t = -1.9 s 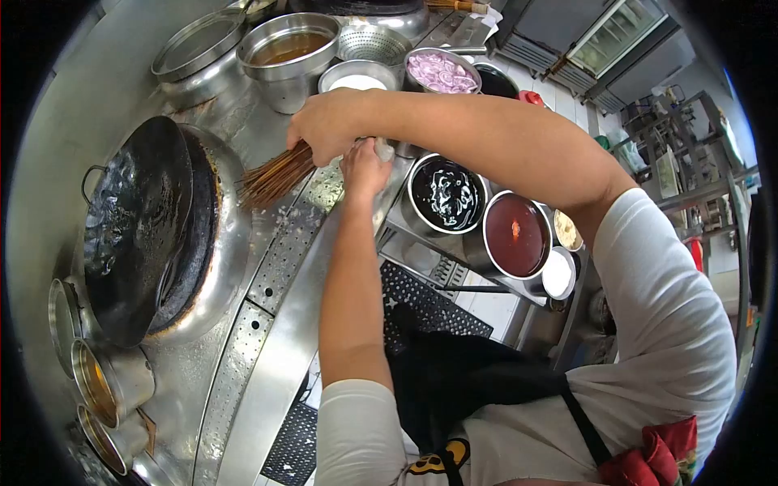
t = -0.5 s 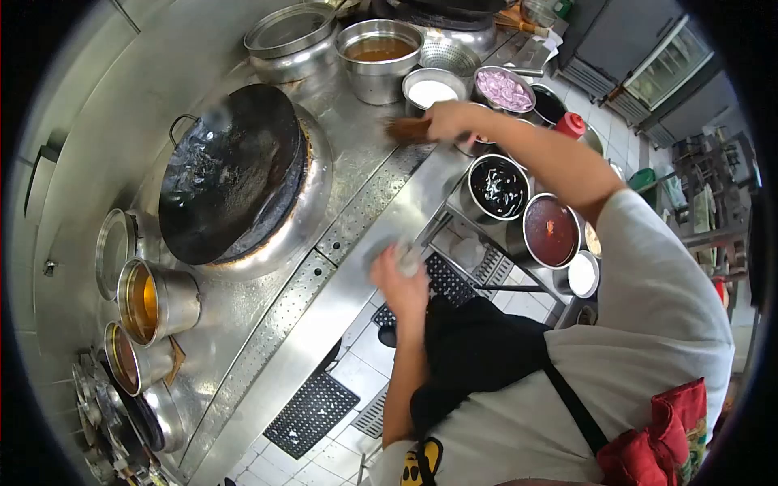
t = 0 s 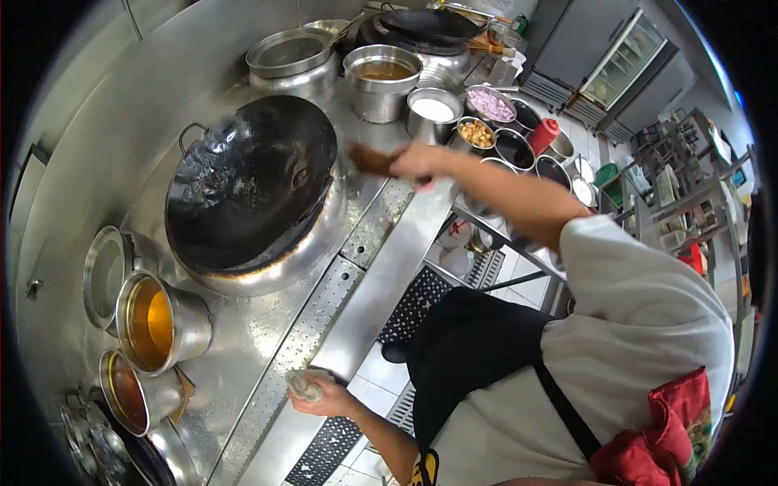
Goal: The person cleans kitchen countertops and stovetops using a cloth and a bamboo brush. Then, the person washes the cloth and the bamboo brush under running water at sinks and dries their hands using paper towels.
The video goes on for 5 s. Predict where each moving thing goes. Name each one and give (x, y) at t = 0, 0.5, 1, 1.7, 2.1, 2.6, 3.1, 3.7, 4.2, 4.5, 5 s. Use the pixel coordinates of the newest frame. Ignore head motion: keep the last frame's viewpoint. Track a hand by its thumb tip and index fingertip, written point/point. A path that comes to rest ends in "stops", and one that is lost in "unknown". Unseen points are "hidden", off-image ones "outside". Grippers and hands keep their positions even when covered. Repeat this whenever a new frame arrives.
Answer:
bamboo wok brush: (383, 164) (388, 204) (394, 211) (407, 192) (371, 246) (419, 135) (404, 159) (263, 322) (394, 175) (383, 121) (415, 175)
beige folded cloth: (305, 385) (304, 383) (307, 377) (305, 376) (388, 295) (369, 354) (316, 386) (314, 383) (314, 383) (312, 383) (359, 327)
left hand: (307, 377)/(289, 389) (308, 373)/(290, 384) (310, 367)/(293, 377) (312, 368)/(293, 378) (399, 289)/(382, 291) (377, 345)/(358, 354) (320, 373)/(300, 387) (322, 374)/(302, 381) (322, 373)/(302, 384) (317, 371)/(299, 385) (369, 321)/(343, 326)
right hand: (394, 172)/(401, 181) (403, 224)/(397, 206) (401, 217)/(410, 215) (425, 195)/(422, 194) (405, 222)/(393, 231) (445, 134)/(431, 133) (425, 167)/(414, 155) (307, 313)/(290, 312) (426, 159)/(407, 159) (397, 125)/(403, 127) (430, 185)/(431, 189)

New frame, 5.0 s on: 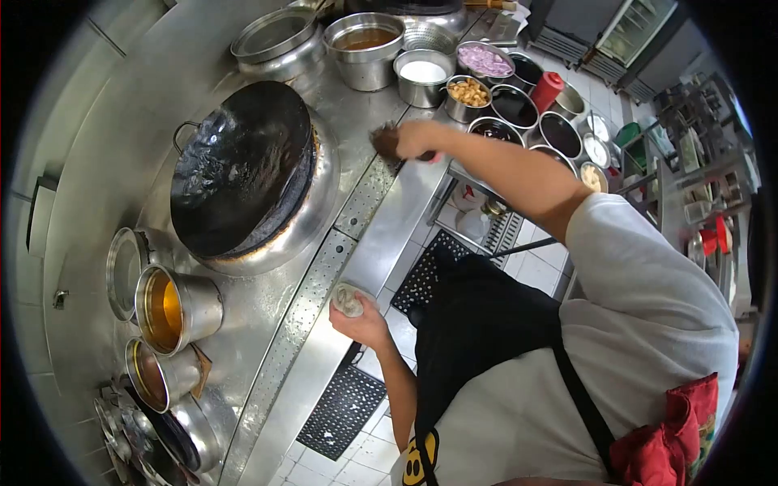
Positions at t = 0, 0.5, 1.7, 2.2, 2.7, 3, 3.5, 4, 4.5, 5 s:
bamboo wok brush: (393, 143) (393, 163) hidden hidden hidden hidden hidden hidden hidden hidden
beige folded cloth: (348, 300) (342, 306) hidden hidden hidden (564, 247) (485, 400) outside outside outside
steel ladle with wooden handle: hidden hidden hidden hidden hidden hidden hidden outside (159, 467) (105, 380)
right hand: (408, 153)/(413, 156) (402, 181)/(401, 176) unknown

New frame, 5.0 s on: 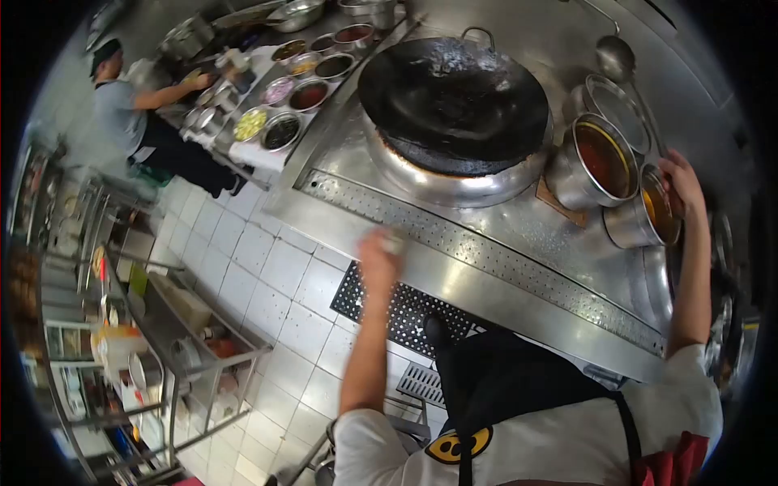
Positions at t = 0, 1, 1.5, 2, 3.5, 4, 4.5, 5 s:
beige folded cloth: (390, 244) (441, 267) (614, 346) (619, 346) (710, 358) (705, 344) (701, 354) (672, 409)
steel ladle with wooden handle: (644, 115) (698, 160) (729, 209) (746, 271) hidden (740, 288) hidden (739, 327)
left hand: (387, 249)/(381, 231) (457, 268)/(431, 257) (614, 351)/(616, 335) (622, 350)/(620, 341) (708, 364)/(714, 350) (702, 347)/(710, 336) (698, 358)/(704, 345) (705, 345)/(707, 339)
right hand: (659, 160)/(662, 146) (695, 154)/(700, 162) (718, 215)/(719, 218) (738, 283)/(736, 287) (734, 340)/(740, 328) (734, 287)/(734, 287) unknown

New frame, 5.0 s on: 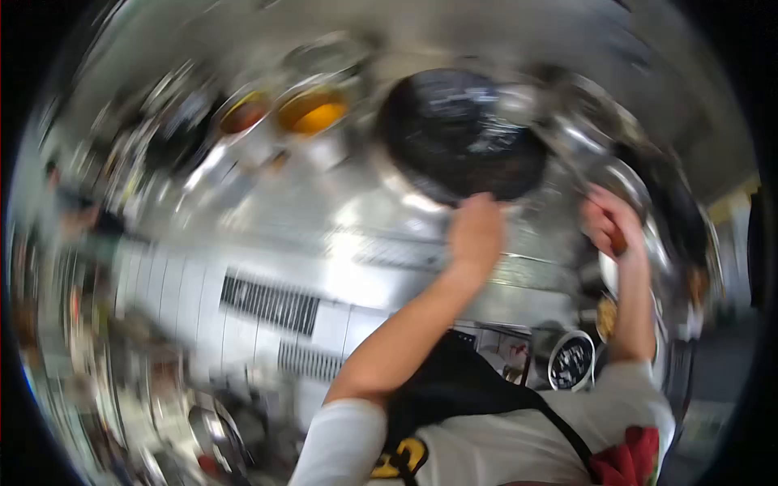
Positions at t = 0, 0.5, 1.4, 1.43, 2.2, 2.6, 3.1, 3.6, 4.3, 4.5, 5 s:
beige folded cloth: (400, 343) (297, 422) outside outside (308, 439) (563, 297) (399, 214) hidden hidden hidden hidden
steel ladle with wooden handle: (562, 156) (513, 160) hidden hidden (512, 179) stops
purple cloth: hidden outside outside outside (357, 469) (661, 210) (610, 156) (653, 189) (622, 156) (640, 185) (615, 196)
left hand: (495, 227)/(495, 216) (296, 429)/(291, 409) outside outside (289, 450)/(299, 412) (565, 296)/(559, 252) (405, 223)/(397, 216) unknown
right hand: (598, 195)/(589, 187) (546, 196)/(542, 168) outside outside (344, 455)/(323, 407) (656, 206)/(660, 187) (611, 167)/(606, 151) (648, 197)/(650, 182) (625, 172)/(619, 168) (640, 190)/(638, 187) (611, 201)/(610, 200)

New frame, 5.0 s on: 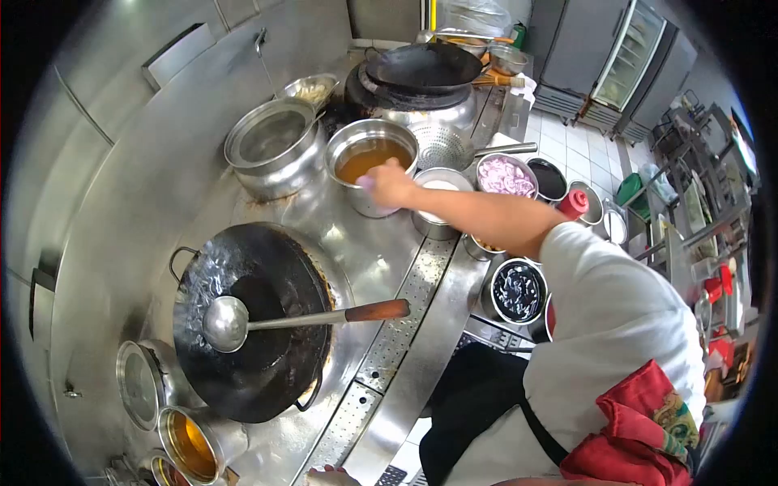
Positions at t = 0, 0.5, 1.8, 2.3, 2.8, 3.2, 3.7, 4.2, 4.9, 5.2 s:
purple cloth: (366, 182) (319, 169) hidden (417, 178) (447, 270) (455, 262) (390, 446) outside (152, 444) (172, 405)
left hand: outside/(312, 472) outside/(334, 484) unknown
right hand: (370, 186)/(369, 183) (325, 177)/(329, 172) unknown

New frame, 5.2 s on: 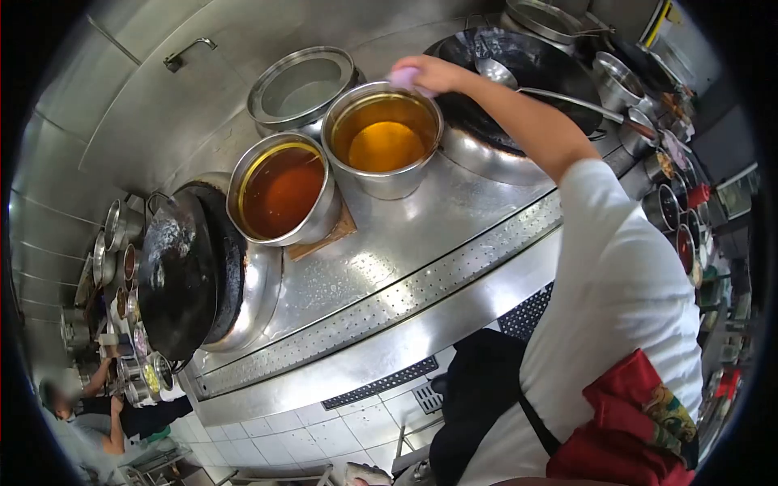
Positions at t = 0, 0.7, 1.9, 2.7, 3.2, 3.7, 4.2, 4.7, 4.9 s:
beige folded cloth: (366, 475) (306, 448) (383, 369) stops
steel ladle with wooden handle: (569, 98) (569, 98) (582, 95) (365, 192) (334, 218) (354, 189) (464, 137) (493, 130) (483, 143)
purple cloth: (407, 80) (282, 254) (370, 347) (363, 355) (364, 356) (365, 354) stops
left hand: (359, 485)/(376, 484) (295, 450)/(294, 434) (393, 364)/(371, 355) stops
right hand: (410, 85)/(389, 76) (296, 270)/(296, 243) (624, 134)/(619, 128) (426, 248)/(403, 202) (351, 262)/(357, 269) (400, 216)/(402, 231) (535, 173)/(541, 181) (559, 210)/(540, 161) (541, 227)/(521, 186)

